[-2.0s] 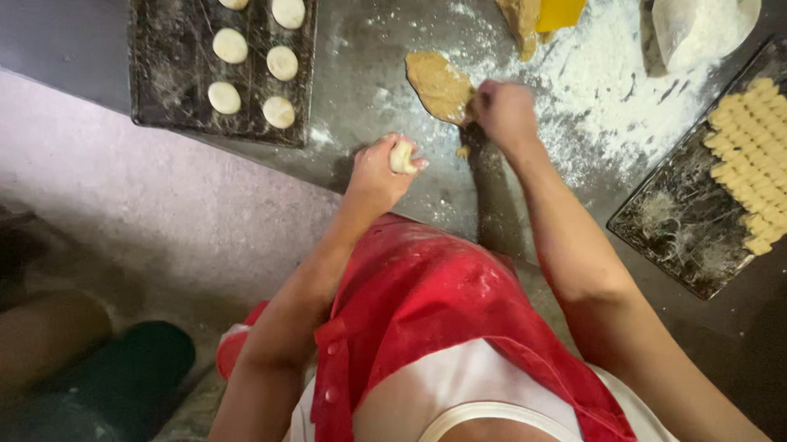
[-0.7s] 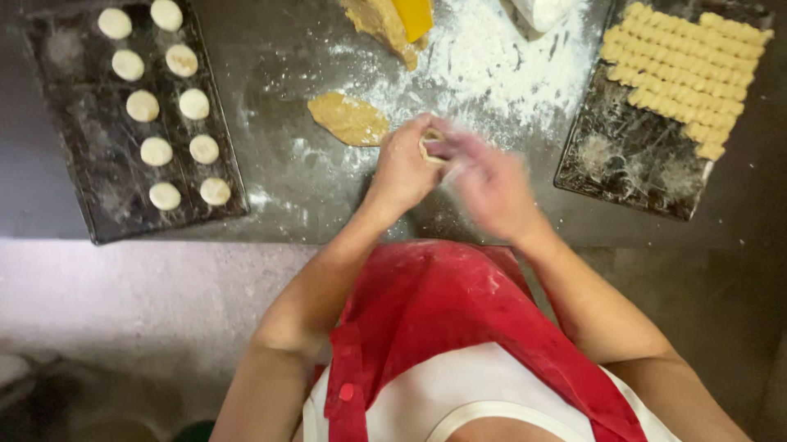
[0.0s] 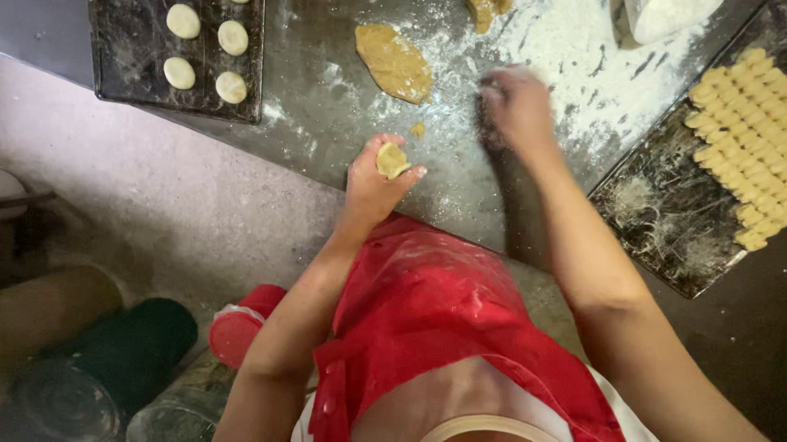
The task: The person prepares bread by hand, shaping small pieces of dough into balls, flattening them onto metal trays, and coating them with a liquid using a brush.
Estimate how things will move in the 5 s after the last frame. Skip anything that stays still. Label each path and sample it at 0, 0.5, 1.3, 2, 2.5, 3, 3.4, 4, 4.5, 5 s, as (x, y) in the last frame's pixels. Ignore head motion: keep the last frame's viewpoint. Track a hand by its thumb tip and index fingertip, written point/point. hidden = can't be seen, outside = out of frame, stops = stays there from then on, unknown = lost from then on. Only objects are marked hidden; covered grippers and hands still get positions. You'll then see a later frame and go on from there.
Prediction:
small pale dough piece: (392, 160) (436, 143) (564, 157) (418, 156) (439, 152) (439, 152) (401, 101) outside outside hidden
left hand: (420, 171)/(399, 147) (455, 160)/(443, 133) (589, 188)/(585, 139) (413, 168)/(413, 145) (416, 152)/(432, 139) (378, 148)/(390, 139) (367, 151)/(375, 137) (232, 147)/(229, 132) (383, 116)/(394, 99) (542, 211)/(554, 196)
right hand: (485, 92)/(484, 84) (494, 133)/(484, 117) (690, 151)/(686, 113) (426, 159)/(426, 145) (470, 156)/(463, 145) (462, 127)/(468, 107) (391, 105)/(395, 86) outside (470, 186)/(473, 169) (684, 179)/(690, 178)

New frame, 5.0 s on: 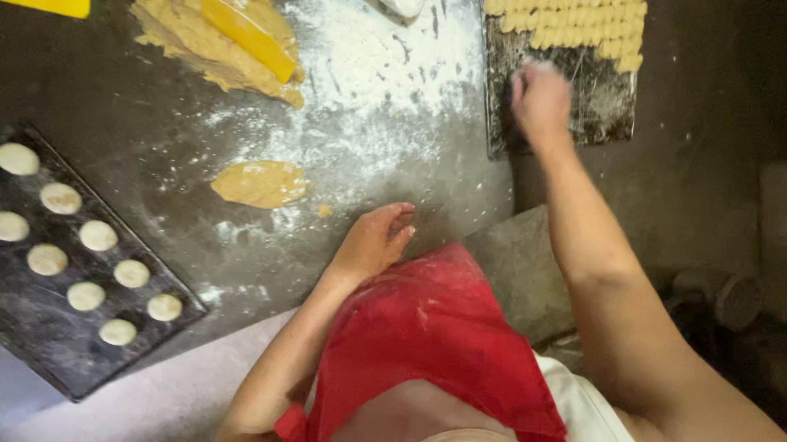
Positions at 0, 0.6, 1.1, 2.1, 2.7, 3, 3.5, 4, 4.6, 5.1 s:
small pale dough piece: hidden (343, 188) (346, 195) (351, 209) (327, 259) (297, 236) (293, 242) (315, 276) (286, 326) (230, 336)
left hand: (409, 230)/(410, 207) (351, 195)/(344, 179) (365, 218)/(355, 191) (343, 230)/(342, 218) (321, 257)/(314, 240) (327, 266)/(308, 240) (294, 241)/(276, 233) (338, 262)/(321, 258) (308, 318)/(289, 315) (236, 331)/(224, 319)
right hand: (517, 79)/(522, 73) (356, 154)/(372, 107) (346, 154)/(374, 93) (358, 177)/(360, 148) (331, 271)/(325, 250) (305, 230)/(283, 215) (288, 245)/(275, 229) (325, 196)/(317, 174) (274, 176)/(254, 155) (234, 224)/(222, 205)

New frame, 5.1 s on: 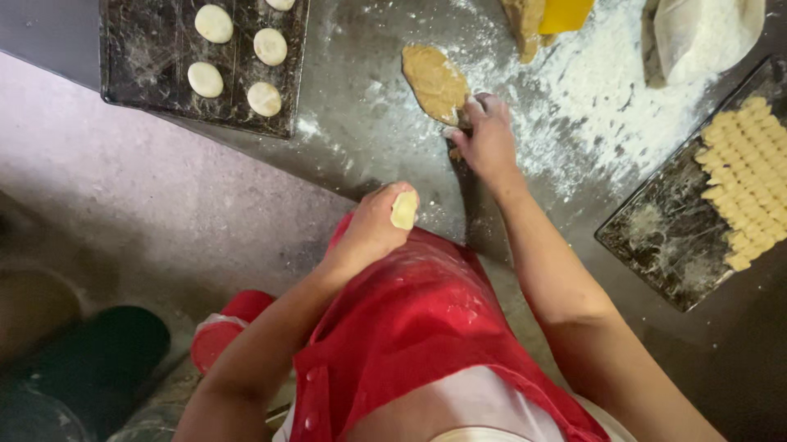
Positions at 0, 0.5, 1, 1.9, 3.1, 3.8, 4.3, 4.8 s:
small pale dough piece: (405, 209) (454, 165) (467, 185) (394, 167) hidden hidden (437, 185) (387, 157)
left hand: (413, 210)/(415, 193) (462, 181)/(461, 150) (485, 194)/(482, 170) (418, 183)/(405, 163) (543, 193)/(532, 181) (447, 170)/(442, 180) (434, 180)/(439, 175) (384, 167)/(398, 152)
right hand: (455, 128)/(466, 107) (504, 170)/(504, 152) (483, 187)/(479, 168) (493, 102)/(498, 93) (546, 223)/(591, 178) (507, 183)/(502, 168) (444, 194)/(448, 182) (448, 128)/(462, 107)

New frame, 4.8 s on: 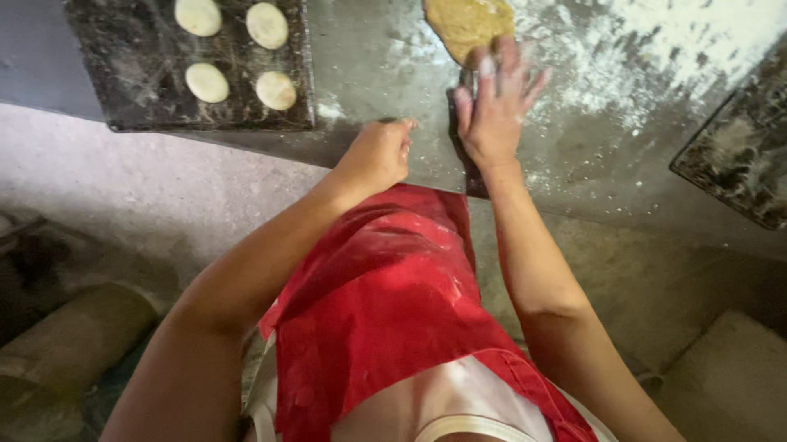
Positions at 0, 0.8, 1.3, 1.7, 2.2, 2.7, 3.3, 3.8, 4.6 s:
small pale dough piece: (410, 141) (155, 94) (78, 90) (159, 48) (122, 52) stops
small pale dough piece: hidden hidden hidden hidden hidden hidden (612, 158) (620, 163) (634, 172)
left hand: (405, 144)/(419, 122) (316, 183)/(314, 161) (162, 151)/(121, 133) (212, 86)/(159, 43) (554, 175)/(574, 147) (681, 205)/(701, 183) (613, 169)/(616, 150) (560, 172)/(572, 157) (585, 177)/(598, 172)
right hand: (476, 81)/(492, 50) (180, 139)/(136, 98) (300, 199)/(278, 191) (552, 181)/(550, 163) (695, 177)/(703, 164) outside (675, 119)/(748, 73) (619, 126)/(663, 85) (653, 147)/(682, 116)

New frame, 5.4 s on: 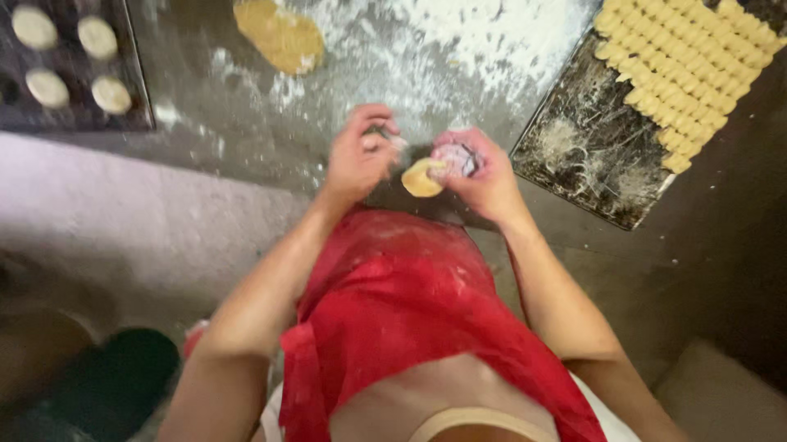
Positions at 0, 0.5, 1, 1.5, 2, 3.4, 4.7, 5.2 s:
small pale dough piece: (423, 178) (346, 165) (313, 157) (291, 121) (380, 87) (272, 138) (355, 104) (327, 131)
left hand: (392, 149)/(388, 121) (378, 164)/(367, 163) (337, 160)/(328, 142) (316, 126)/(304, 108) (397, 104)/(399, 81) (301, 139)/(275, 124) (376, 90)/(386, 86) (317, 136)/(322, 125)
right hand: (439, 174)/(443, 150) (543, 20)/(553, 14) (337, 43)/(337, 24) (383, 52)/(380, 30) (381, 96)/(378, 59) (306, 50)/(301, 35) (428, 73)/(422, 42) (340, 133)/(341, 122)

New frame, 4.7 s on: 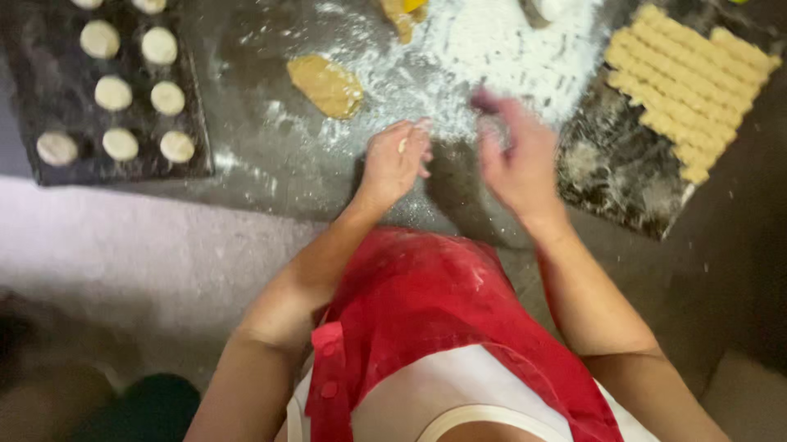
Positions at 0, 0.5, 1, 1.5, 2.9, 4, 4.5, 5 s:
small pale dough piece: (403, 146) (367, 168) (391, 158) hidden (81, 74) stops
small pale dough piece: hidden hidden hidden hidden hidden (523, 145) (479, 155) (496, 165)
left hand: (424, 134)/(432, 130) (357, 172)/(362, 163) (337, 162)/(346, 151) (337, 177)/(341, 162) (75, 68)/(42, 35) (518, 159)/(516, 125) (479, 163)/(485, 147) (432, 175)/(437, 163)
right hand: (487, 124)/(482, 98) (378, 169)/(379, 160) (403, 125)/(395, 107) (381, 162)/(386, 153) (485, 176)/(488, 165) (540, 138)/(540, 131) (519, 105)/(570, 71) (478, 109)/(501, 78)

